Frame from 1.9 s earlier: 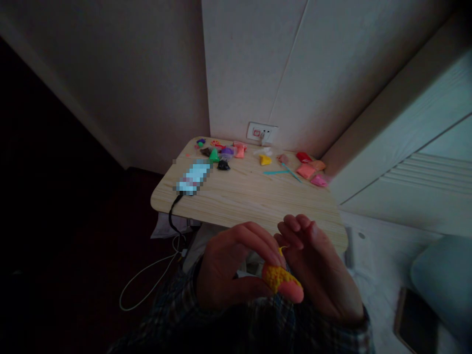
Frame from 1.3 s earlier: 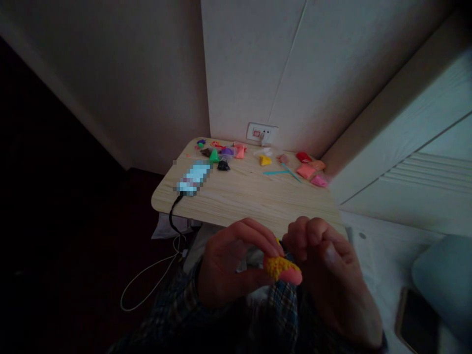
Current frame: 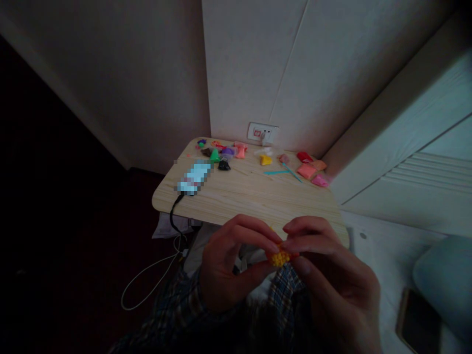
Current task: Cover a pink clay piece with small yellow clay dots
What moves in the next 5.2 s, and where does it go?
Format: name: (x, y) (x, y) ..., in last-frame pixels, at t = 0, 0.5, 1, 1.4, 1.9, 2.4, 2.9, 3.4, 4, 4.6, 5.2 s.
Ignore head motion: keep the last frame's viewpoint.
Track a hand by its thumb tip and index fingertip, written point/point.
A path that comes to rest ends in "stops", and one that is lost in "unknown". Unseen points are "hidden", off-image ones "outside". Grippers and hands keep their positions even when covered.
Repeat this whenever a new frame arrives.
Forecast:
pink clay piece with yellow dots: (282, 258) (285, 257) (291, 263) (294, 288) (295, 291) (294, 286) (296, 289) (296, 289) (295, 289) (296, 289) (293, 276)
left hand: (289, 272)/(282, 258) (290, 272)/(284, 260) (294, 281)/(290, 271) (294, 309)/(286, 290) (298, 318)/(290, 291) (296, 305)/(290, 285) (298, 312)/(294, 289) (301, 313)/(291, 290) (299, 314)/(294, 289) (298, 313)/(292, 288) (297, 298)/(287, 273)
right hand: (287, 252)/(282, 255) (294, 246)/(292, 238) (311, 236)/(301, 230) (288, 250)/(284, 254) (288, 256)/(287, 259) (285, 252)/(284, 256) (290, 247)/(288, 257) (290, 249)/(288, 258) (288, 245)/(288, 260) (296, 232)/(293, 246) (294, 209)/(285, 216)

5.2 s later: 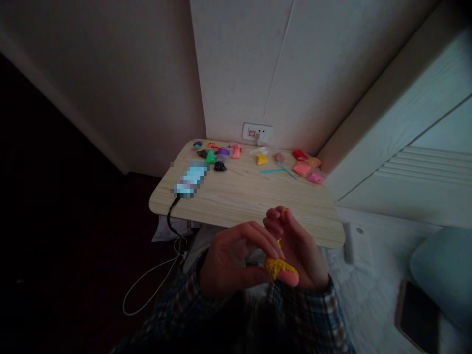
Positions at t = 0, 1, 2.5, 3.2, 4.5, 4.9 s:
pink clay piece with yellow dots: (282, 270) (279, 266) (270, 251) (274, 253) (277, 286) (269, 274)
small yellow clay lump: (279, 243) (276, 239) hidden hidden (277, 254) (271, 245)
left hand: (286, 292)/(276, 268) (281, 284)/(277, 261) (277, 272)/(270, 246) (280, 272)/(272, 250) (277, 311)/(264, 279) (269, 299)/(257, 266)
right hand: (285, 206)/(278, 213) (296, 210)/(284, 211) (269, 251)/(274, 255) (275, 250)/(275, 240) (275, 241)/(275, 255) (297, 221)/(290, 235)

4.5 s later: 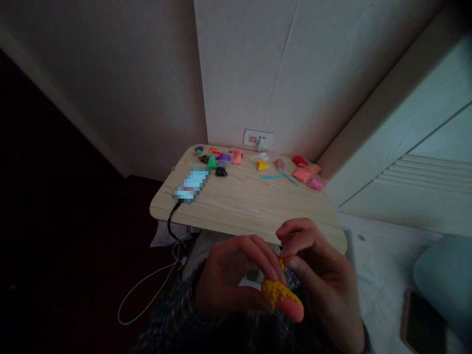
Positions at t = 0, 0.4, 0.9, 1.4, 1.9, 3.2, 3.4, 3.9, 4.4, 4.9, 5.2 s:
pink clay piece with yellow dots: (282, 299) (274, 285) (267, 274) (270, 269) (273, 261) (270, 255) (271, 262) (278, 285) (275, 284) (277, 287) (279, 290)
small yellow clay lump: (282, 265) (276, 256) (270, 247) (269, 244) (267, 234) (261, 232) (263, 236) (274, 256) (276, 258) (277, 260) (281, 262)
left hand: (283, 325)/(269, 291) (274, 312)/(262, 278) (266, 291)/(257, 266) (270, 284)/(261, 263) (274, 276)/(267, 257) (275, 270)/(269, 253) (277, 277)/(269, 259) (284, 305)/(275, 282) (272, 302)/(266, 273) (277, 304)/(265, 277) (276, 308)/(267, 281)
right hand: (280, 251)/(280, 266) (302, 231)/(294, 244) (308, 219)/(297, 223) (305, 230)/(297, 243) (283, 263)/(282, 268) (299, 256)/(281, 259) (304, 247)/(286, 246) (275, 251)/(273, 255) (274, 257)/(276, 263) (275, 251)/(275, 260) (278, 250)/(277, 259)

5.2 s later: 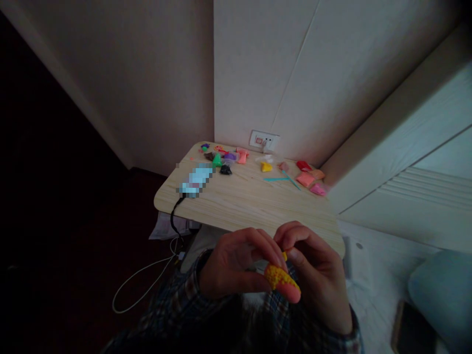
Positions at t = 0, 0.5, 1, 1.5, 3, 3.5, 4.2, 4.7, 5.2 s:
pink clay piece with yellow dots: (282, 282) (282, 284) (282, 284) (281, 282) (276, 268) (275, 266) (280, 262) (283, 266) (281, 260)
small yellow clay lump: (285, 257) (284, 257) (284, 258) (283, 257) (276, 247) (276, 245) (276, 239) (277, 241) (274, 236)
left hand: (278, 299)/(271, 273) (280, 302)/(271, 275) (281, 297)/(271, 273) (281, 298)/(268, 273) (276, 280)/(271, 260) (275, 276)/(266, 259) (282, 274)/(275, 256) (290, 282)/(281, 260) (288, 276)/(279, 256)
right hand: (282, 246)/(280, 255) (303, 225)/(298, 236) (301, 221)/(297, 234) (309, 214)/(303, 242) (315, 235)/(314, 247) (327, 235)/(318, 253) (326, 260)/(296, 273) (290, 257)/(290, 270) (282, 254)/(287, 255)

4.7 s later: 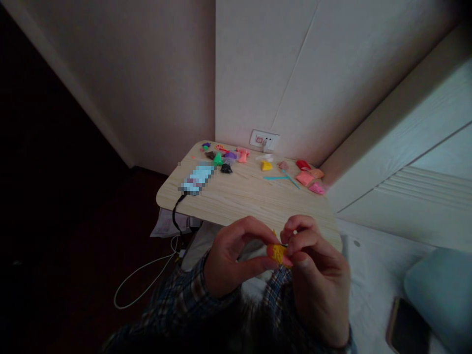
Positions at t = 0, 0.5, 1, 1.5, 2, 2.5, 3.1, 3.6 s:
pink clay piece with yellow dots: (279, 255) (278, 249) (276, 248) (278, 246) (286, 271) (283, 272) (279, 271) (278, 264)
small yellow clay lump: (274, 232) (271, 228) (271, 228) (271, 226) (282, 245) (282, 249) (280, 244) (279, 241)
left hand: (285, 269)/(278, 249) (283, 264)/(276, 246) (284, 263)/(276, 246) (284, 260)/(277, 243) (289, 290)/(285, 265) (283, 290)/(278, 268) (275, 285)/(272, 265) (276, 271)/(268, 256)
right hand: (286, 245)/(286, 258) (279, 243)/(283, 245) (280, 243)/(284, 240) (285, 244)/(285, 239) (288, 240)/(282, 239) (280, 248)/(279, 249) (275, 244)/(276, 252) (277, 236)/(276, 248)

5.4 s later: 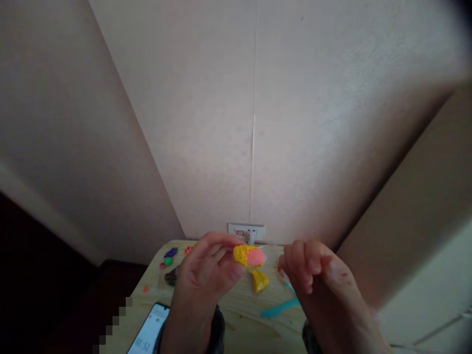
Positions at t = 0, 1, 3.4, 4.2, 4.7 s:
pink clay piece with yellow dots: (249, 256) (251, 256) (241, 272) (240, 278) (245, 269)
small yellow clay lump: hidden hidden hidden (245, 261) (246, 250)
left hand: (243, 259)/(234, 250) (255, 263)/(247, 248) (235, 280)/(234, 262) (245, 294)/(240, 270) (238, 270)/(243, 255)
right hand: (327, 258)/(310, 282) (263, 265)/(264, 270) unknown

